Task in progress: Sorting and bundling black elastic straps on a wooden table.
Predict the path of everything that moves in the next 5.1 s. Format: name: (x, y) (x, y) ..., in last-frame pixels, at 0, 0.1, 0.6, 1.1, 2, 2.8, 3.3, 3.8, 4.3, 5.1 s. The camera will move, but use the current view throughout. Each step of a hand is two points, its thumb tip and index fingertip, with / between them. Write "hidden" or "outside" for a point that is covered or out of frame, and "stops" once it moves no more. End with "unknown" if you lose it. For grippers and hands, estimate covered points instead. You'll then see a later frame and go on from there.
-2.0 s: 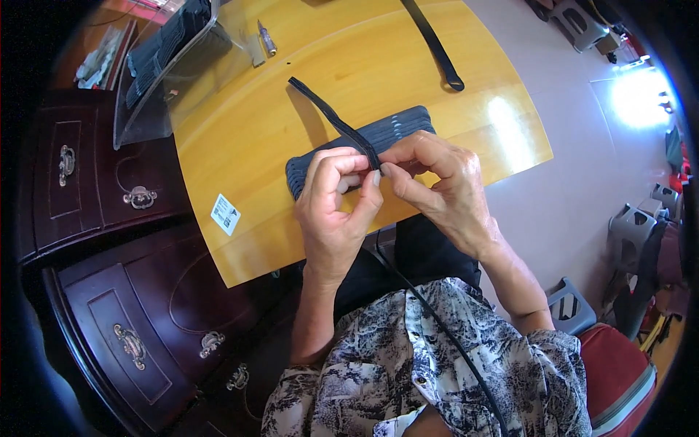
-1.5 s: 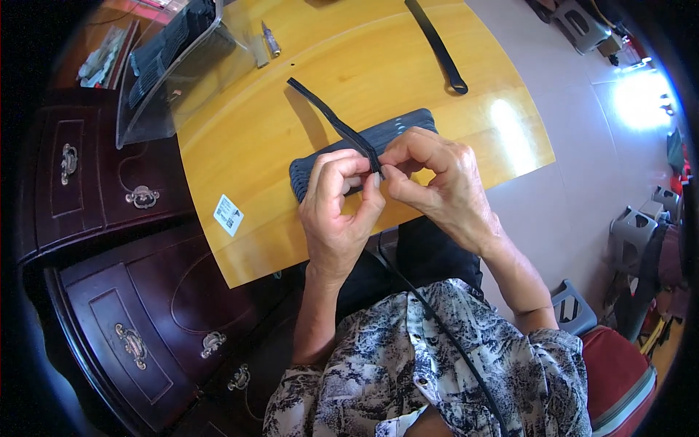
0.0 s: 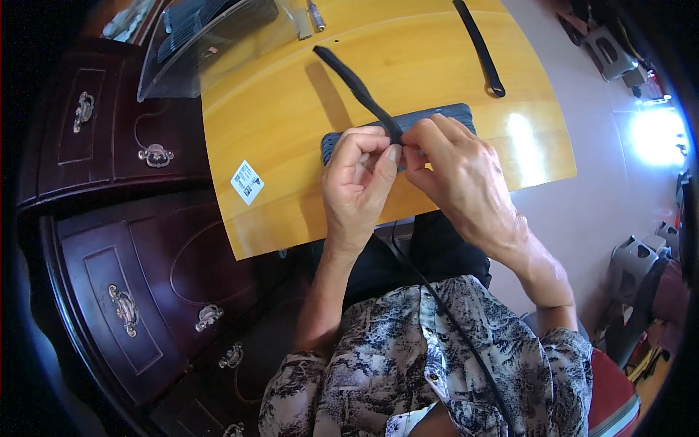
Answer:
black strap: (366, 101) (366, 103) (368, 102) (358, 92) (369, 102) (374, 17) (348, 14) outside (365, 3) outside
black strap: (369, 101) (368, 103) (376, 103) (362, 96) (382, 112) (420, 74) (536, 148) (590, 206) (502, 191) (464, 189)
left hand: (394, 151)/(389, 147) (393, 149)/(390, 145) (374, 158)/(366, 150) (373, 157)/(368, 153) (370, 202)/(366, 201) (418, 120)/(416, 125) (356, 120)/(349, 128) outside/(342, 8) (362, 28)/(360, 33) (409, 89)/(420, 97)
right hand: (410, 156)/(422, 148) (404, 149)/(421, 143) (386, 166)/(406, 163) (385, 156)/(409, 148) (421, 152)/(436, 177) (448, 25)/(400, 33) unknown

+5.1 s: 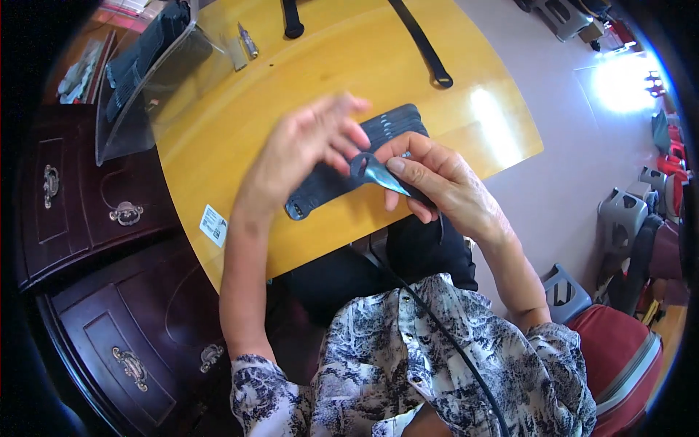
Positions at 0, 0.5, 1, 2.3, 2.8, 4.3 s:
black strap: (421, 198) (372, 225) (370, 211) (369, 190) (371, 187) (364, 186)
left hand: (345, 106)/(361, 109) (305, 234)/(304, 225) (300, 238)/(300, 228) (305, 219)/(298, 221) (306, 216)/(299, 221) (300, 219)/(287, 219)
right hand: (393, 162)/(383, 163) (424, 213)/(430, 217) (436, 184)/(438, 187) (456, 152)/(458, 157) (454, 149)/(456, 154) (435, 148)/(441, 156)

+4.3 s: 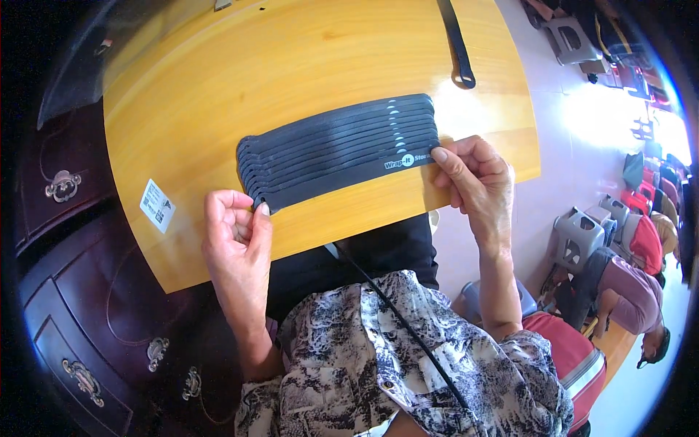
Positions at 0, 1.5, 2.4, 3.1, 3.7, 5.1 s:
left hand: (264, 205)/(248, 204) (265, 200)/(256, 201) (281, 208)/(268, 188) (275, 205)/(266, 181) (276, 208)/(266, 180) (278, 211)/(265, 181)
right hand: (439, 150)/(442, 159) (439, 142)/(453, 144) (399, 162)/(421, 168) (403, 163)/(424, 171) stops

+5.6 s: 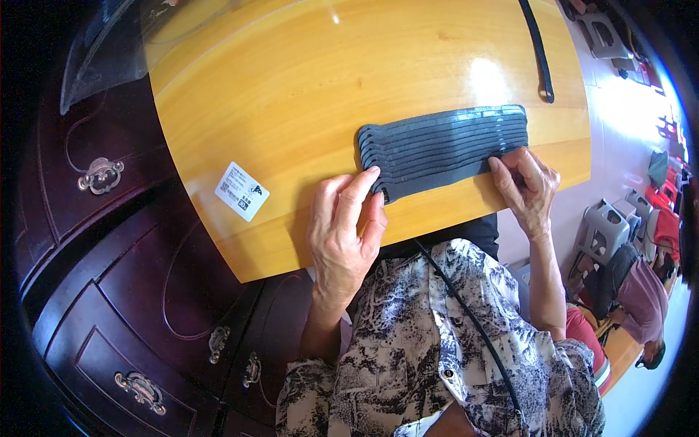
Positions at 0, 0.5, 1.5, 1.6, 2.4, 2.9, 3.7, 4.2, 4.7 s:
black strap: (450, 176) (452, 177) (452, 178) (453, 178) (457, 184) (455, 185) (452, 164) (453, 162) (471, 160)
left hand: (377, 200)/(372, 169) (377, 199)/(373, 159) (374, 202)/(368, 150) (377, 203)/(369, 153) (371, 182)/(364, 153) (371, 180)/(358, 145) (379, 195)/(372, 180) (373, 188)/(367, 180) (373, 196)/(375, 189)
right hand: (490, 160)/(506, 169) (492, 161)/(507, 172) (489, 164)/(507, 174) (490, 166)/(507, 175) (489, 175)/(506, 182) (491, 173)/(508, 182) (487, 174)/(499, 172) (482, 183)/(490, 175) (402, 194)/(396, 185)

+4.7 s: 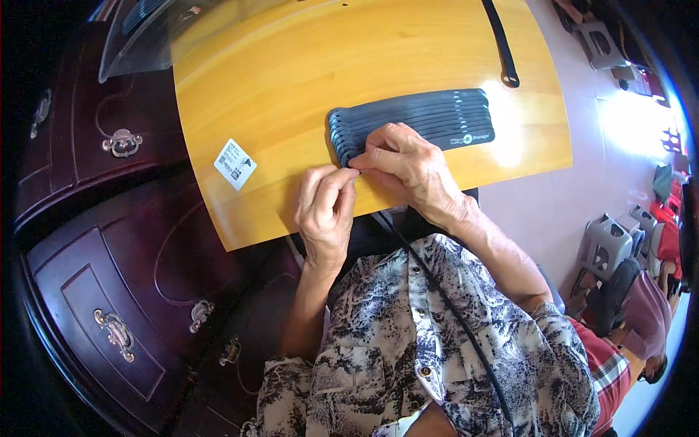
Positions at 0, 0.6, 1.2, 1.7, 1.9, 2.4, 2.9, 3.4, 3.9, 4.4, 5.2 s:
black strap: (435, 144) (404, 155) (635, 179) (584, 89) (530, 86) (470, 112) outside outside outside outside outside
left hand: (346, 178)/(346, 169) (343, 169)/(342, 160) (336, 174)/(333, 173) (333, 168)/(330, 161) (424, 131)/(413, 100) (450, 103)/(443, 93) outside outside outside outside (377, 19)/(378, 7)
right hand: (370, 175)/(364, 165) (406, 197)/(404, 189) (650, 199)/(648, 189) (605, 37)/(594, 31) (533, 34)/(523, 30) (489, 135)/(475, 106) unknown

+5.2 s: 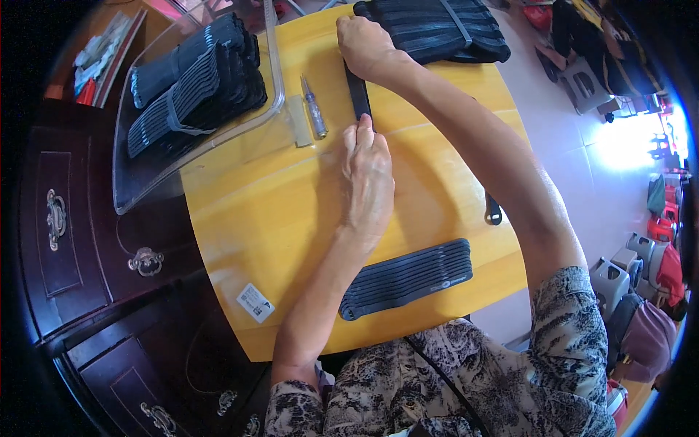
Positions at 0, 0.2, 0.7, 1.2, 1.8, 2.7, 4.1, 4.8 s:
black strap: (491, 208) (491, 208) (491, 208) (488, 150) (351, 59) (359, 75) hidden hidden
left hand: (373, 153)/(374, 138) (377, 150)/(376, 136) (374, 132)/(379, 121) (382, 131)/(381, 120) (380, 133)/(373, 126) (385, 134)/(387, 126) (354, 315)/(350, 302) (360, 303)/(356, 292)
right hand: (346, 36)/(347, 34) (341, 36)/(343, 31) (491, 139)/(506, 143) (488, 152)/(495, 155) (358, 49)/(360, 58) (366, 62)/(365, 63) (416, 305)/(407, 297) (418, 291)/(414, 286)

